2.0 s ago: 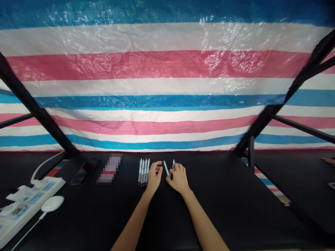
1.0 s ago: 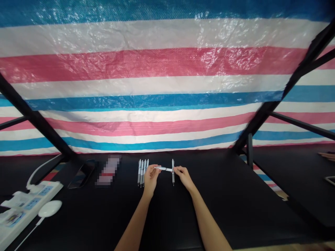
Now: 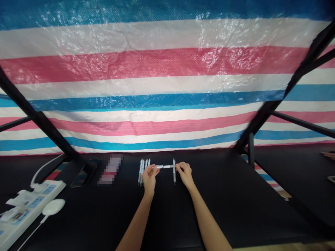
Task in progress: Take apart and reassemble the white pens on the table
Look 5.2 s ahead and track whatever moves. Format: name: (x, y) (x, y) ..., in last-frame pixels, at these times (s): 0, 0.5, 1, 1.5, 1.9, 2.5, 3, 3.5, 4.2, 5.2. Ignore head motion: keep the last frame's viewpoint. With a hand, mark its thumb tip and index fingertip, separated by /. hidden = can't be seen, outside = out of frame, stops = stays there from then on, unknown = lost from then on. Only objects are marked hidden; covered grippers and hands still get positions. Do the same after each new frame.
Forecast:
left hand: (156, 166)/(155, 165) (157, 166)/(156, 166) (157, 166)/(156, 166) (157, 165)/(156, 170) (155, 165)/(156, 174) (154, 165)/(155, 174) (154, 164)/(154, 172) (151, 165)/(153, 166) (156, 165)/(156, 166) (157, 166)/(156, 166)
right hand: (177, 164)/(175, 169) (175, 168)/(176, 158) (175, 166)/(173, 161) (175, 168)/(173, 167) (181, 166)/(179, 168) (187, 165)/(185, 166) (188, 165)/(186, 166) (186, 165)/(184, 166) (175, 168)/(175, 166) (175, 167)/(174, 169)

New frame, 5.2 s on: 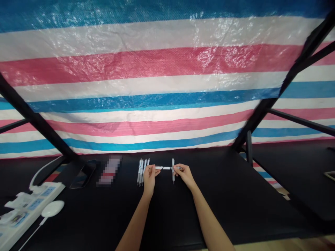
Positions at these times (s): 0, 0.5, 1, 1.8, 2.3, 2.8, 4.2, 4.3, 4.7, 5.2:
white pen with grey grip: (166, 168) (165, 168) (165, 169) (164, 169) (164, 169) (164, 170) (165, 172) (165, 173) stops
left hand: (155, 166)/(155, 166) (153, 166)/(153, 167) (153, 166)/(153, 167) (153, 166)/(153, 167) (153, 166)/(153, 167) (154, 166)/(152, 166) (164, 163)/(160, 156) (165, 162)/(163, 155) stops
right hand: (173, 167)/(172, 169) (172, 169)/(174, 168) (173, 169)/(174, 161) (172, 168)/(172, 160) (172, 170)/(170, 164) (173, 165)/(170, 163) (170, 168)/(170, 174) (173, 165)/(170, 171) stops

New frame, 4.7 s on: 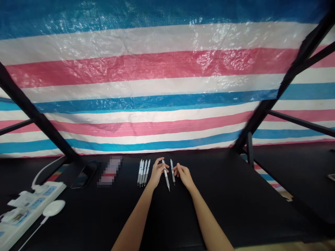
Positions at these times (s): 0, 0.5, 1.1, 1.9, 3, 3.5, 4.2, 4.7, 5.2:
white pen with grey grip: (166, 175) (165, 175) (166, 176) (152, 173) (148, 165) stops
white pen with grey grip: (173, 172) (173, 172) (173, 172) (172, 172) (166, 167) (166, 166) (164, 168) stops
left hand: (166, 163)/(164, 157) (167, 163)/(166, 157) (168, 164)/(165, 157) (155, 161)/(154, 159) (161, 162)/(161, 158) (160, 165)/(159, 160) (158, 164)/(156, 164) stops
right hand: (177, 163)/(172, 171) (177, 163)/(172, 171) (176, 163)/(172, 171) (171, 169)/(172, 171) (172, 167)/(169, 167) (175, 163)/(174, 173) (171, 170)/(171, 170) (171, 170)/(171, 161) (171, 170)/(172, 160)

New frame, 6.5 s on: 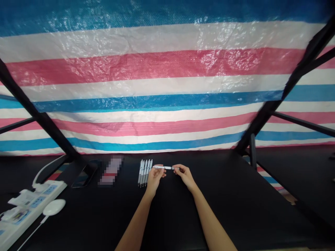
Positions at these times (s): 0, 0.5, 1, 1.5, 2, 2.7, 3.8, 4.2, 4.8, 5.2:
left hand: (164, 168)/(162, 166) (158, 165)/(158, 168) (156, 164)/(157, 168) (157, 164)/(158, 168) (158, 165)/(159, 167) stops
right hand: (174, 168)/(172, 167) (176, 167)/(174, 167) (182, 165)/(179, 166) (181, 165)/(179, 166) (177, 167)/(175, 167) (171, 169)/(170, 167) (174, 167)/(173, 174) stops

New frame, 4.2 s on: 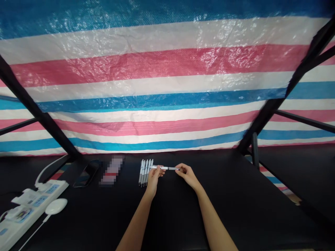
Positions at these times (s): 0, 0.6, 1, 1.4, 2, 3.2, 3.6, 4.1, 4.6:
white pen with grey grip: (165, 168) (165, 168) (165, 168) (164, 169) (163, 170) (165, 178) (165, 179) (157, 176) (151, 174)
left hand: (160, 165)/(163, 167) (160, 165)/(163, 167) (161, 165)/(163, 167) (161, 165)/(163, 167) (160, 165)/(160, 164) (163, 167)/(159, 158) (164, 168)/(161, 160) (157, 164)/(153, 157) unknown
right hand: (175, 169)/(175, 170) (177, 166)/(176, 173) (176, 167)/(176, 173) (175, 169)/(175, 173) (172, 173)/(174, 183) (187, 159)/(183, 165) stops

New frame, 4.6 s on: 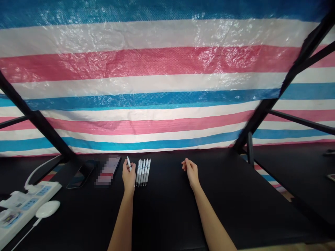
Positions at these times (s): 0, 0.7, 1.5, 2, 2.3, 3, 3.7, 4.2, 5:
white pen with grey grip: (148, 171) (153, 172) (168, 174) stops
white pen with grey grip: (148, 174) (142, 171) (156, 174) stops
bunch of four white pens: (142, 172) (147, 173) (162, 174) stops

